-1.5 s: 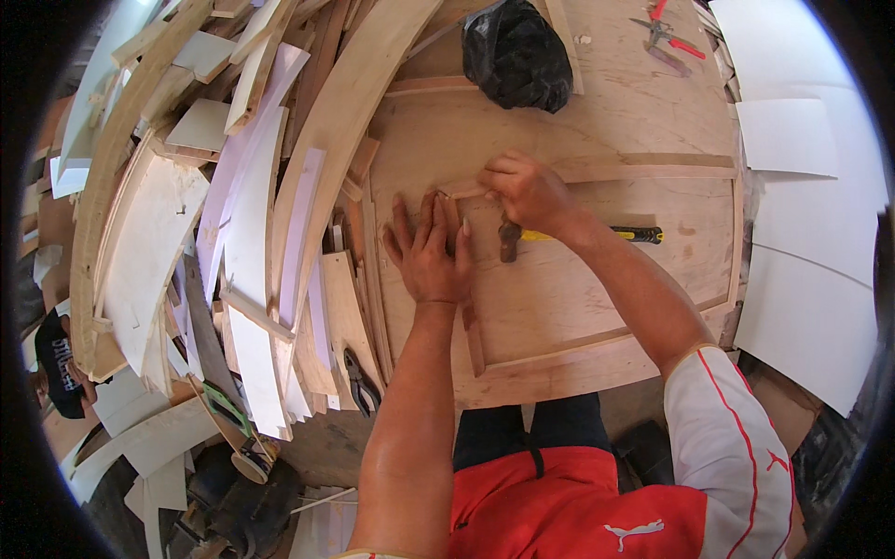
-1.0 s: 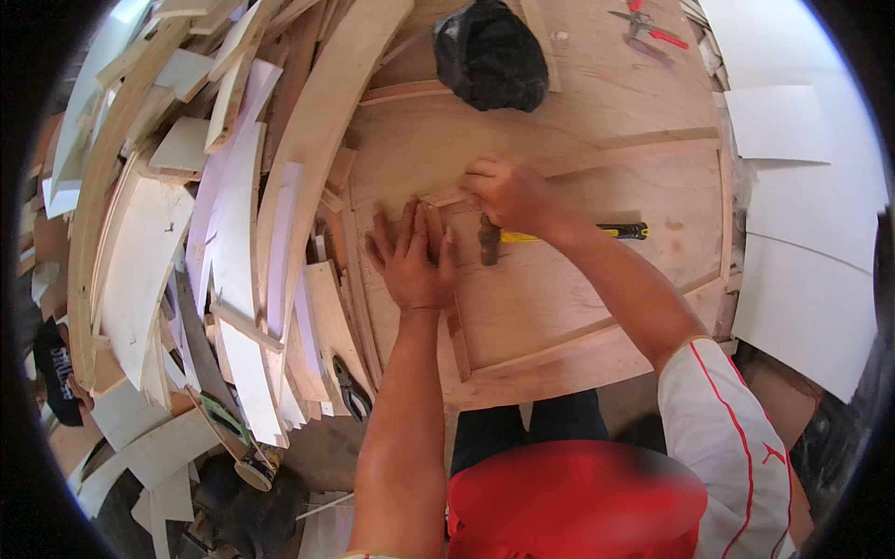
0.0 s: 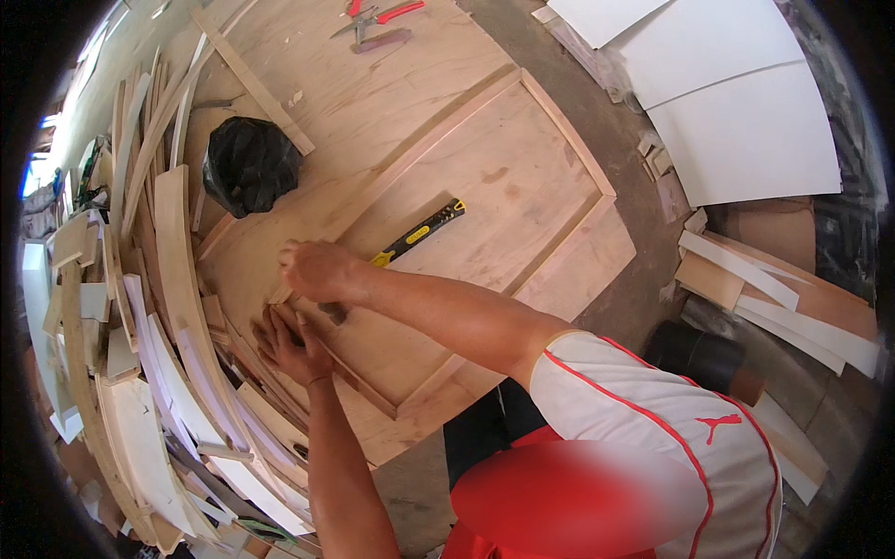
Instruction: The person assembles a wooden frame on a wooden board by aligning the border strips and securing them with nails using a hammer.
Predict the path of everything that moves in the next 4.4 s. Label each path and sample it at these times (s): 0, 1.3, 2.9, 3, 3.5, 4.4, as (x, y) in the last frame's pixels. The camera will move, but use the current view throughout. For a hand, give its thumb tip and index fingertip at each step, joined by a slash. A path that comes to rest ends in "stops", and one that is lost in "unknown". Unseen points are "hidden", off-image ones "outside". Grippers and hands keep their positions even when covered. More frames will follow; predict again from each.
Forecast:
left hand: (301, 316)/(270, 306) (492, 318)/(474, 309) (590, 66)/(588, 64) (583, 74)/(583, 75) (548, 128)/(540, 119) (596, 216)/(599, 228)
right hand: (297, 280)/(298, 277) (676, 220)/(670, 200) (618, 55)/(601, 51) (607, 66)/(593, 66) (540, 112)/(534, 110) (378, 133)/(345, 141)

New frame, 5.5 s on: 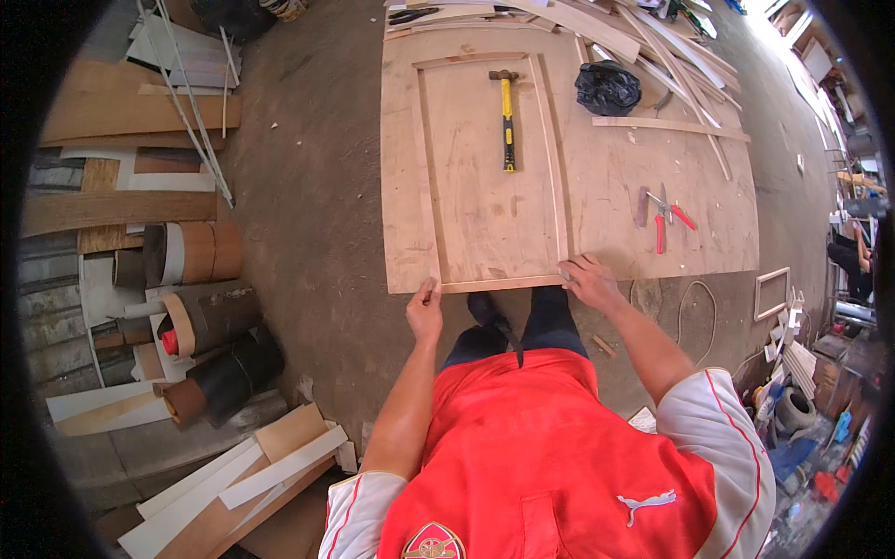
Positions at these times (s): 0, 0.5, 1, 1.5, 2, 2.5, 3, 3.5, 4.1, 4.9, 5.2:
left hand: (439, 286)/(429, 278) (451, 295)/(430, 276) (441, 290)/(421, 265) (437, 285)/(417, 264) (409, 212)/(396, 201) (429, 107)/(417, 83) (439, 81)/(429, 62) stops
right hand: (567, 285)/(562, 266) (569, 284)/(561, 266) (562, 280)/(553, 260) (558, 278)/(553, 252) (556, 199)/(562, 176) (531, 84)/(539, 70) (523, 71)/(533, 61) (523, 74)/(529, 66) (520, 75)/(529, 67) (524, 68)/(527, 63) (522, 65)/(523, 59)

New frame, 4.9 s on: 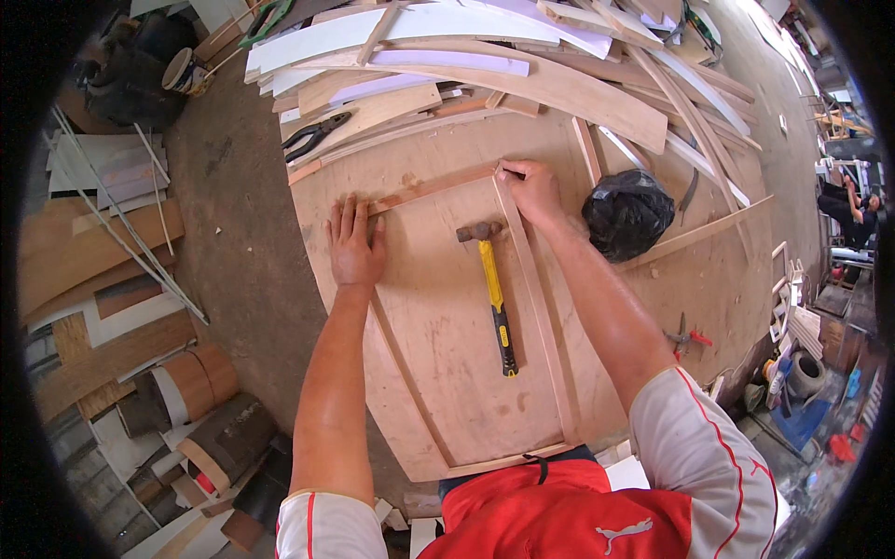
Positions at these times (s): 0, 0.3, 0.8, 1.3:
left hand: (378, 226)/(364, 201) (380, 226)/(365, 201) (384, 221)/(368, 196) (332, 222)/(318, 200)

